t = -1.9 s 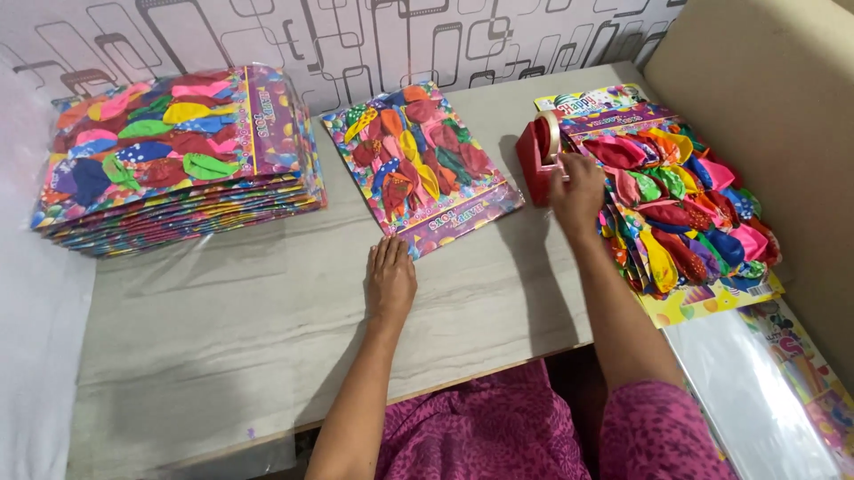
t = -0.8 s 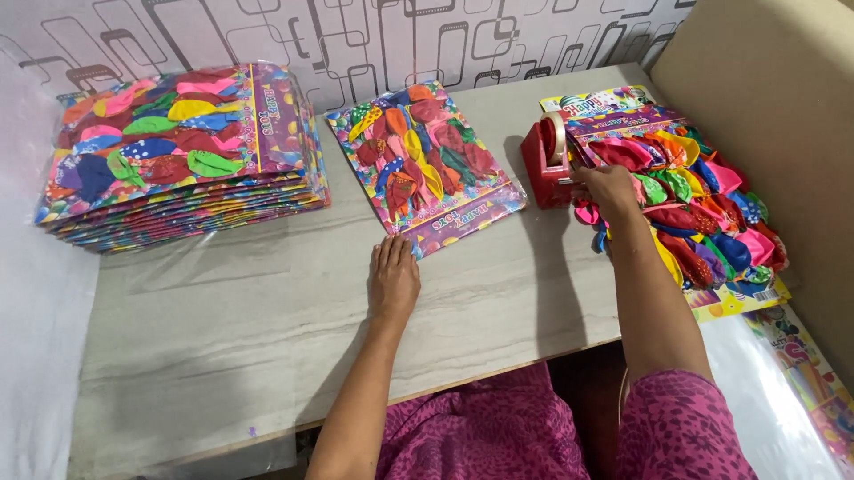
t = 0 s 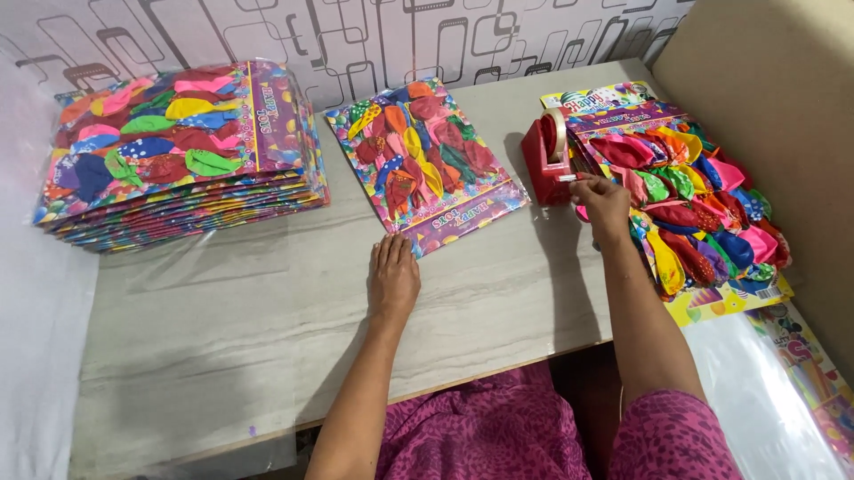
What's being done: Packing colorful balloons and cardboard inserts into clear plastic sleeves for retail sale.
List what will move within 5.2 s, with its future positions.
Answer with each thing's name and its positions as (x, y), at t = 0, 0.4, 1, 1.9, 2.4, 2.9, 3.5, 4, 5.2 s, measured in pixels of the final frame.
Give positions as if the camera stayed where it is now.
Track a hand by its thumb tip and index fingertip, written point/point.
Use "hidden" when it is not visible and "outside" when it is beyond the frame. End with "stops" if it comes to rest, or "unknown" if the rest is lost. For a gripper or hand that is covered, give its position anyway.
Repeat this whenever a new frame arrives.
clear sleeve of colorful balloons with purple header card: (426, 163) (426, 163) (426, 164) (425, 162) (425, 164) (423, 164) (426, 162) (424, 164) (417, 242)
left hand: (412, 256)/(408, 241) (411, 257)/(408, 241) (411, 257)/(408, 241) (410, 257)/(405, 239) (410, 258)/(410, 243) (410, 257)/(409, 242) (411, 259)/(411, 242) (411, 258)/(409, 242) (385, 287)/(381, 267)
right hand: (571, 185)/(573, 187) (573, 183)/(574, 187) (572, 184)/(573, 186) (429, 231)/(433, 200) (428, 229)/(433, 205) (425, 219)/(420, 223) (421, 230)/(423, 226) (423, 241)/(415, 230) (442, 253)/(439, 238)

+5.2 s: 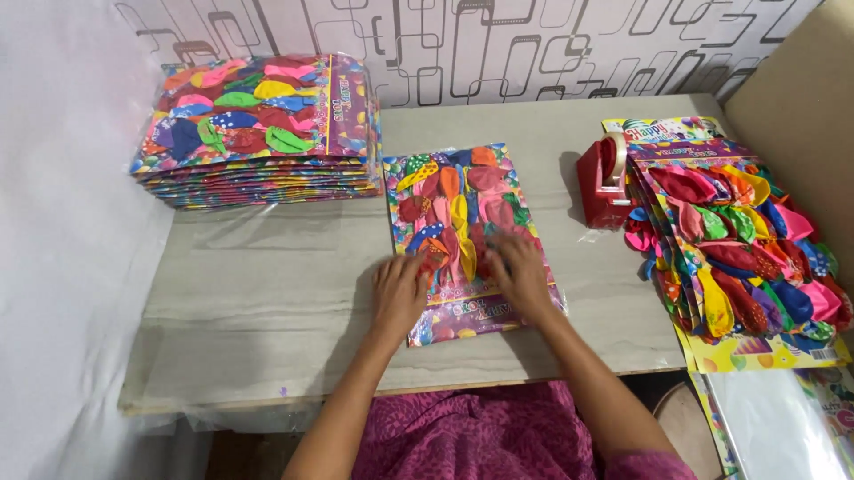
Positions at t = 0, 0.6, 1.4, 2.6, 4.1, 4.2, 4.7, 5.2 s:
left hand: (426, 278)/(425, 259) (453, 232)/(445, 208) (453, 233)/(444, 212) (451, 233)/(445, 209) (444, 206)/(438, 186) (440, 210)/(432, 187) (396, 276)/(386, 246) (357, 244)/(353, 220)
right hand: (486, 254)/(485, 240) (471, 224)/(475, 201) (471, 225)/(475, 205) (472, 225)/(475, 204) (466, 204)/(469, 185) (467, 207)/(471, 188) (499, 206)/(510, 193) (511, 236)/(522, 246)

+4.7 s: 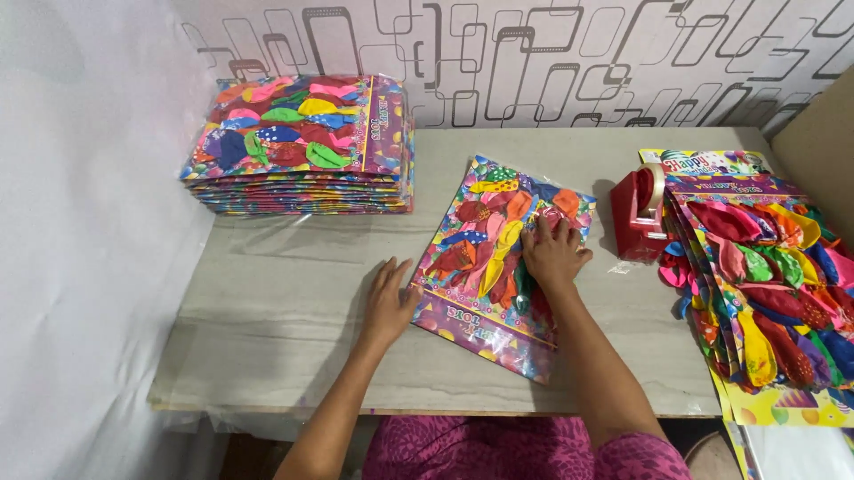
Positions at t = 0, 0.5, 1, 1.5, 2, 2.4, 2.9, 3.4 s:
clear sleeve of colorful balloons with purple header card: (503, 263) (479, 267) (478, 269) (476, 274) (485, 274) (486, 277) (493, 287) (425, 178)
left hand: (420, 294)/(412, 263) (383, 258)/(381, 234) (385, 309)/(373, 289) (370, 303)/(366, 298) (365, 285)/(363, 284) (383, 270)/(378, 271) (404, 338)/(391, 290) (307, 229)/(294, 188)
right hand: (527, 231)/(539, 217) (538, 262)/(548, 272) (561, 254)/(577, 239) (576, 258)/(579, 254) (597, 257)/(597, 255) (588, 264)/(591, 262) (585, 294)/(585, 269) (549, 191)/(556, 166)

